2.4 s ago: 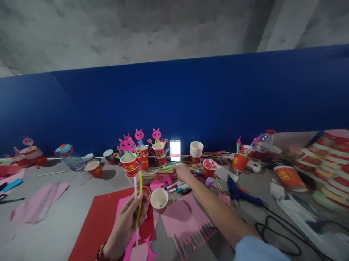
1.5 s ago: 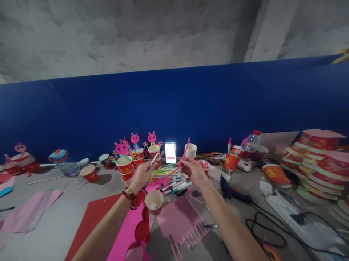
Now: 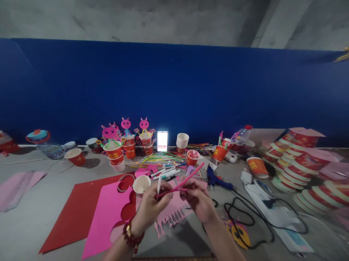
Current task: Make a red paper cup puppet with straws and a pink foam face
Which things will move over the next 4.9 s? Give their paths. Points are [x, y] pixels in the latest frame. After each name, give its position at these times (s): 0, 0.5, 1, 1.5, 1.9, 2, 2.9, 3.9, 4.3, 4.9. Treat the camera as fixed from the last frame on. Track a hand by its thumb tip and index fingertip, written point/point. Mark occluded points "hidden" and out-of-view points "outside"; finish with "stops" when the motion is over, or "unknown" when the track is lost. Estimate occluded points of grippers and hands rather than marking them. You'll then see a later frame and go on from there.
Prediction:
white straw: [159, 187] [159, 190] [153, 194] [154, 194] [155, 188] [153, 186] [149, 185] [163, 194] [168, 192] [167, 194]
pink straw: [181, 185] [171, 200] [173, 212] [170, 214] [169, 211] [168, 211] [168, 214] [165, 216] [163, 214] [164, 204]
left hand: [170, 191]/[171, 191] [170, 199]/[172, 192] [166, 193]/[170, 193] [164, 193]/[168, 190] [164, 186]/[169, 195] [163, 183]/[167, 194] [158, 180]/[164, 188] [173, 198]/[174, 199] [166, 193]/[170, 194] [169, 196]/[172, 198]
right hand: [186, 188]/[184, 185] [170, 203]/[169, 220] [169, 204]/[165, 226] [165, 203]/[161, 227] [164, 200]/[162, 223] [171, 196]/[159, 223] [171, 231]/[177, 258] [171, 193]/[171, 195] [170, 189]/[171, 192] [168, 190]/[169, 182]

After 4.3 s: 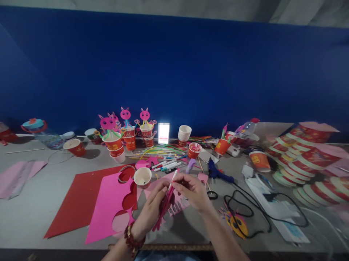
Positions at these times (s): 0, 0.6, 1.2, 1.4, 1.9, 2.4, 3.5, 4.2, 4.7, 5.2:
white straw: [170, 186] [168, 188] [167, 209] [167, 209] [167, 211] [167, 211] [168, 210] [169, 210] stops
pink straw: [164, 207] [166, 197] [165, 209] [164, 210] [164, 211] [165, 210] [166, 210] [169, 205] stops
left hand: [167, 187]/[172, 187] [171, 190]/[173, 191] [174, 191]/[177, 198] [173, 191]/[175, 199] [172, 191]/[175, 196] [171, 192]/[177, 196] [173, 193]/[178, 198] stops
right hand: [172, 183]/[173, 186] [170, 184]/[171, 175] [169, 182]/[167, 176] [169, 184]/[166, 174] [169, 186]/[164, 176] [171, 185]/[169, 172] unknown

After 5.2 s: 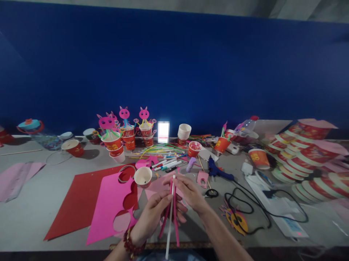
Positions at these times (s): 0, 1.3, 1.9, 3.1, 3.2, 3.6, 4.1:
pink straw: [172, 207] [170, 207] [172, 209] [168, 218] [168, 218] [168, 216] [164, 212]
left hand: [174, 194]/[181, 199] [176, 189]/[178, 196] [179, 190]/[182, 197] [176, 193]/[177, 205] [176, 193]/[178, 206] [176, 194]/[178, 204] [171, 191]/[173, 199]
right hand: [174, 178]/[164, 184] [172, 178]/[161, 186] [168, 181]/[161, 186] [167, 185]/[159, 191] stops

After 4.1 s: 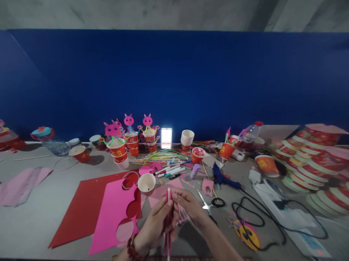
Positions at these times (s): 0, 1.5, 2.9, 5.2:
white straw: [168, 222] [117, 216] [123, 222] hidden
pink straw: [167, 222] [118, 219] [123, 223] hidden
roll of clear tape: hidden hidden [143, 171] [175, 214]
small pink foam cutout: [146, 170] [145, 170] [171, 190] [171, 190]
left hand: [174, 199]/[177, 207] [123, 199]/[127, 204] [130, 204]/[134, 213] unknown
right hand: [171, 193]/[164, 199] [146, 165]/[147, 162] [144, 166]/[144, 162] [180, 220]/[167, 210]

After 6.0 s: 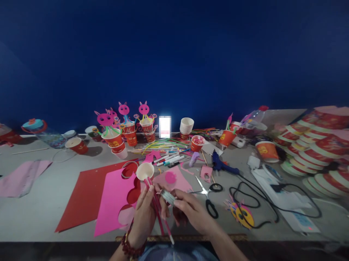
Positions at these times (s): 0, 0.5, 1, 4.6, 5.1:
roll of clear tape: [168, 197] [169, 199] [170, 201] [170, 205] [168, 202]
right hand: [172, 200]/[170, 210] [176, 204]/[170, 210] [175, 206]/[167, 208] stops

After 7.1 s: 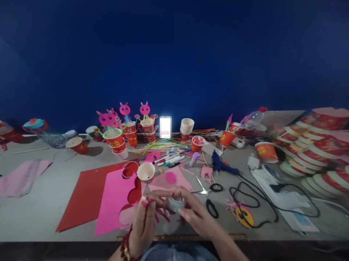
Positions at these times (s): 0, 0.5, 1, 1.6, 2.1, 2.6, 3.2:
white straw: [150, 207] [157, 209] [157, 212] [156, 216] [155, 211] [154, 211] [155, 215]
roll of clear tape: [176, 204] [176, 203] [176, 203] [173, 202] [174, 205] [173, 201] [170, 199]
left hand: [154, 201]/[159, 204] [157, 191]/[162, 197] unknown
right hand: [181, 212]/[175, 203] [180, 204]/[179, 206] [180, 207]/[174, 203] [180, 202]/[178, 212] [179, 204]/[177, 206] [176, 201]/[176, 209] [175, 199]/[170, 207]

